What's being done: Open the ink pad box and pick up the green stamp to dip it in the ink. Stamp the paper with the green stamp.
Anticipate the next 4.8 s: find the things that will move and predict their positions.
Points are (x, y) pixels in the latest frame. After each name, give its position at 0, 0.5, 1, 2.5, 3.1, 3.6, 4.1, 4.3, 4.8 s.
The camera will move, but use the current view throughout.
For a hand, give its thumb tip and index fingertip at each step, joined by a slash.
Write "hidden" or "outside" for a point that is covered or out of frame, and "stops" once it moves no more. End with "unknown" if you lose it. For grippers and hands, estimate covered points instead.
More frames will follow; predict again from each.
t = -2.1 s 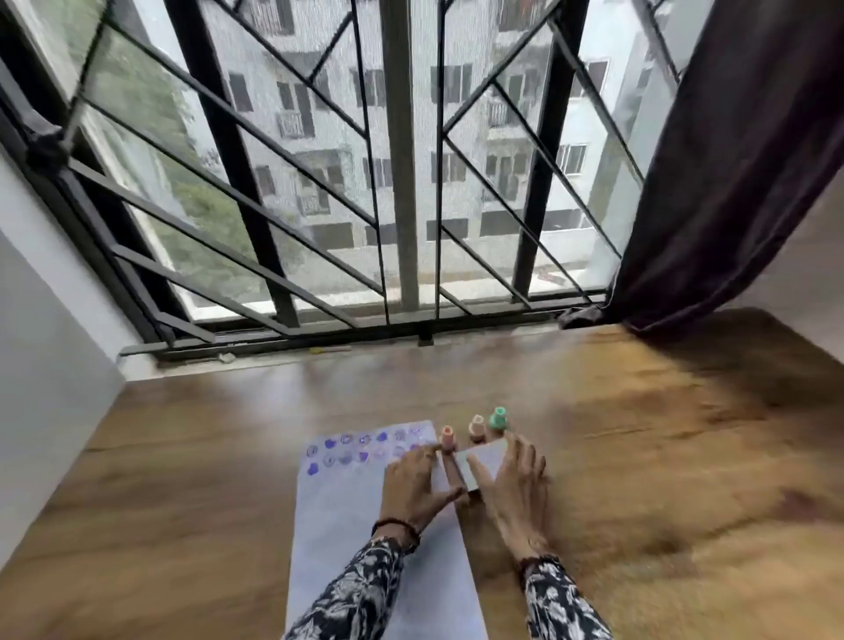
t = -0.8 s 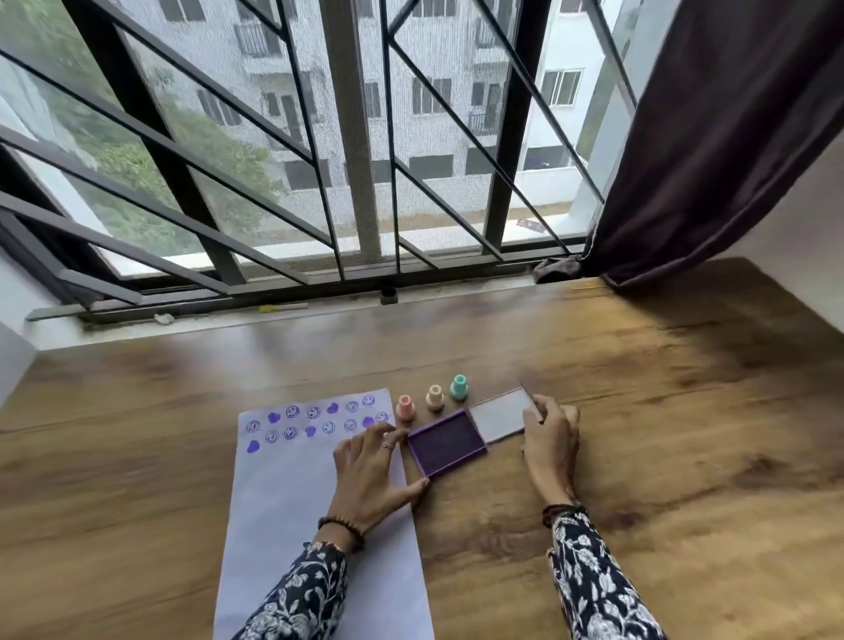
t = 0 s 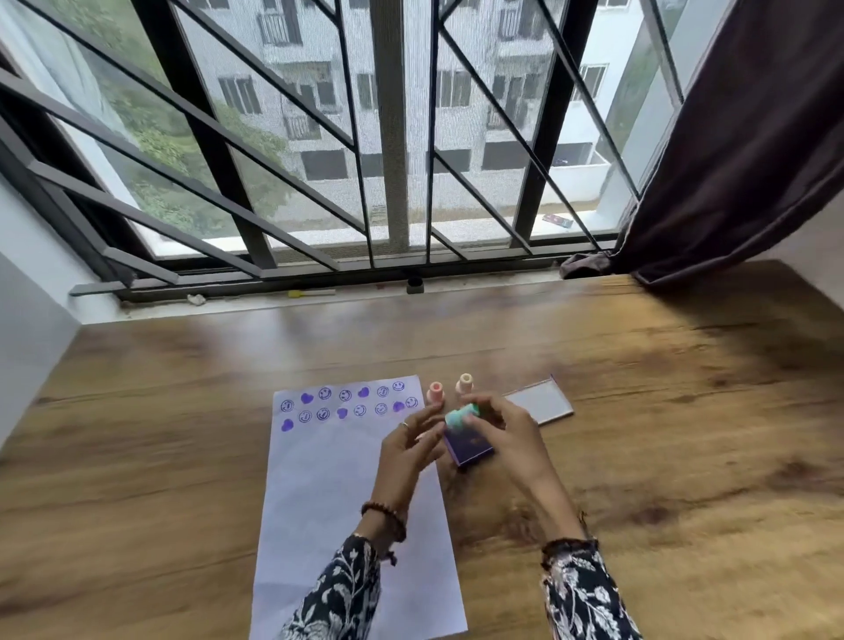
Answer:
green stamp: (462, 418) (461, 429) (463, 438) (368, 463) (274, 465) (261, 475) (260, 467) (270, 449) (277, 436)
green stamp cap with yellow smiley: (451, 421) (432, 430) (444, 451) (269, 442) (248, 449) (246, 448) (248, 449) (243, 446) (276, 442)
left hand: (445, 427)/(448, 408) (435, 444)/(438, 425) (444, 460)/(447, 443) (278, 452)/(258, 405) (257, 456)/(229, 407) (259, 457)/(226, 405) (258, 458)/(230, 407) (253, 457)/(234, 412) (268, 453)/(277, 428)
right hand: (463, 418)/(460, 402) (463, 423)/(459, 430) (462, 440)/(460, 443) (378, 455)/(360, 457) (270, 468)/(273, 458) (262, 497)/(257, 485) (259, 455)/(266, 454) (267, 453)/(274, 451) (289, 444)/(281, 423)

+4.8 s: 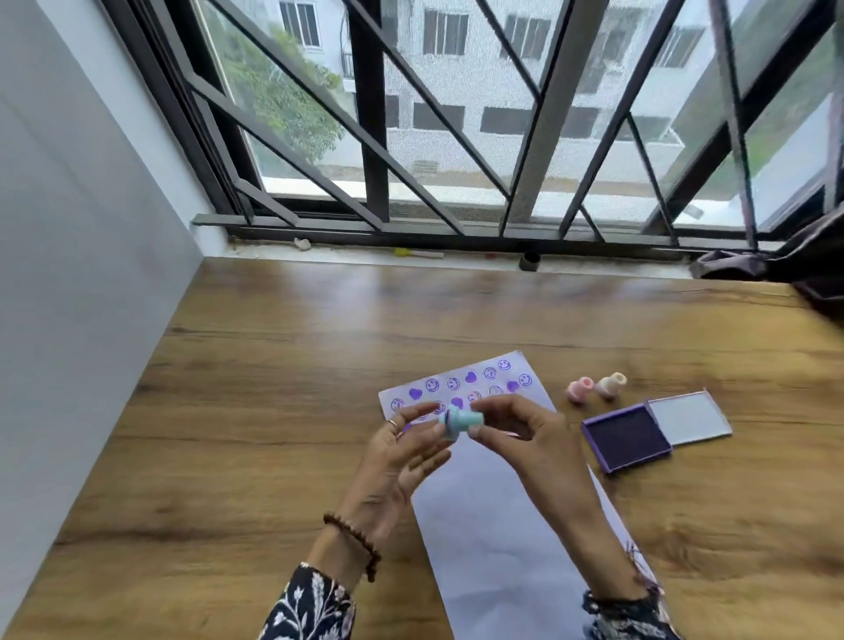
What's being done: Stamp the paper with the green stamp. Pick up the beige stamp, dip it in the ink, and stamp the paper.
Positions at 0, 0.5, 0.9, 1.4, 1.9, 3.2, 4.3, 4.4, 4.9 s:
green stamp: (464, 421) (512, 436) (642, 365) (642, 375) stops
beige stamp: (611, 385) (611, 385) (611, 385) (611, 385) (592, 416) (641, 436) (610, 425) (578, 426) (426, 443)
green stamp cap with yellow smiley: (447, 422) (501, 436) hidden hidden hidden hidden hidden hidden hidden
beige stamp cap with orange sticker: hidden hidden hidden hidden (584, 413) (586, 425) (502, 416) (448, 420) (385, 437)
left hand: (444, 435)/(443, 406) (508, 457)/(490, 406) (543, 431)/(542, 394) (543, 428)/(540, 398) (572, 433)/(592, 412) (590, 435)/(597, 411) (509, 427)/(510, 410) (457, 431)/(458, 413) (400, 450)/(394, 426)
right hand: (467, 429)/(466, 407) (521, 426)/(522, 424) (644, 362)/(648, 352) (625, 364)/(620, 356) (601, 413)/(594, 405) (630, 427)/(643, 433) (605, 419)/(614, 424) (570, 421)/(575, 424) (416, 461)/(421, 452)

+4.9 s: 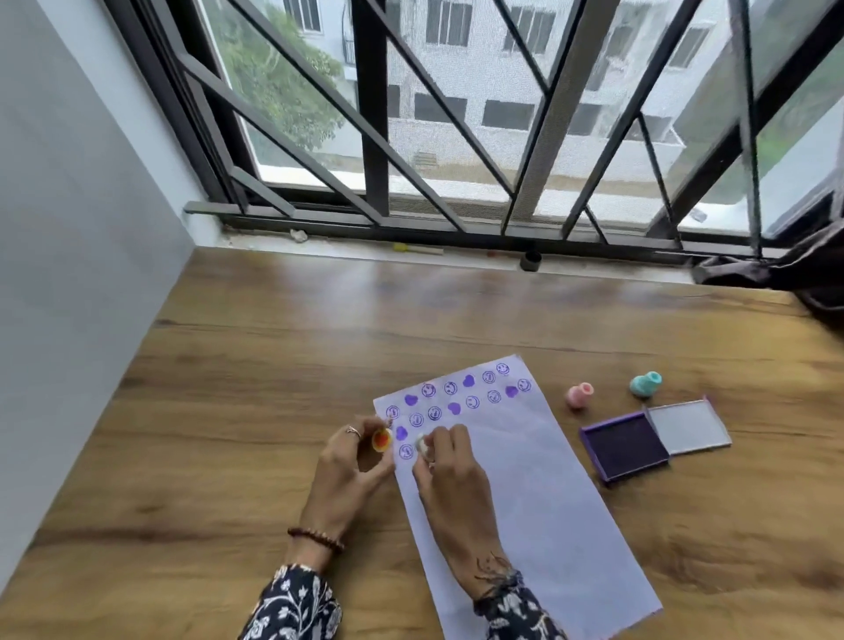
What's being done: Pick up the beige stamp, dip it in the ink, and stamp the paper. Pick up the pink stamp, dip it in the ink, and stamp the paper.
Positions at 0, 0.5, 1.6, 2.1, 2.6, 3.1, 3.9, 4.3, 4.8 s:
beige stamp: (423, 447) (424, 438) (482, 453) (576, 431) (614, 390) stops
pink stamp: (579, 395) (579, 395) (579, 395) (579, 395) (579, 395) (584, 396) (637, 448) (617, 456) (607, 449)
beige stamp cap with orange sticker: (381, 439) (380, 439) (467, 454) (570, 432) hidden hidden hidden hidden hidden
pink stamp cap with yellow sticker: hidden hidden hidden hidden hidden (572, 393) (586, 433) (586, 438) (590, 433)
left hand: (396, 453)/(391, 428) (396, 450)/(389, 426) (466, 462)/(476, 451) (562, 455)/(567, 423) (550, 430)/(548, 397) (572, 405)/(574, 387) (596, 437)/(594, 430) (595, 438)/(584, 437) (596, 436)/(594, 433)
right hand: (413, 465)/(418, 456) (428, 422)/(424, 421) (487, 466)/(492, 446) (583, 435)/(584, 428) (636, 384)/(624, 370) (586, 396)/(580, 388) (636, 445)/(637, 444) (616, 452)/(627, 469) (613, 447)/(614, 444)

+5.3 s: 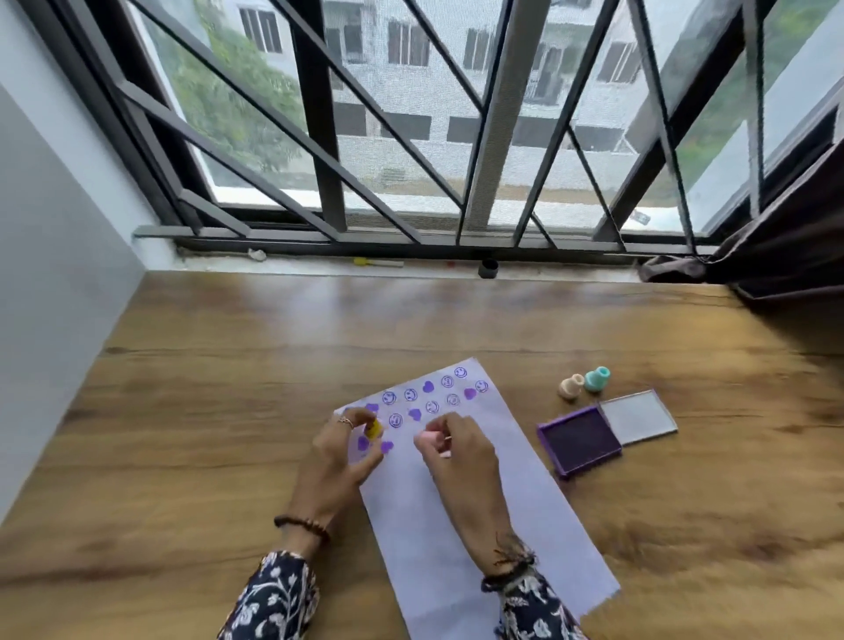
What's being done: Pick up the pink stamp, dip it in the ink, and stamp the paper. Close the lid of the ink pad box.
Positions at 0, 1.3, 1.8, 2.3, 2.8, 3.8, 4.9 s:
white hinged ink pad lid: (638, 417) (638, 417) (638, 417) (638, 417) (638, 417) (642, 413) (578, 438)
pink stamp: (430, 441) (444, 447) (462, 453) (493, 410) (534, 391) stops
pink stamp cap with yellow sticker: (373, 430) (399, 449) (448, 453) (485, 411) hidden hidden hidden
left hand: (383, 445)/(378, 421) (399, 455)/(400, 442) (447, 464)/(449, 449) (481, 421)/(478, 394) (525, 415)/(515, 391) (558, 472)/(540, 415) (557, 470)/(538, 413)
right hand: (422, 432)/(422, 436) (445, 451)/(443, 439) (469, 464)/(464, 439) (495, 401)/(492, 407) (535, 383)/(551, 367) (678, 420)/(681, 404) (553, 452)/(595, 422)

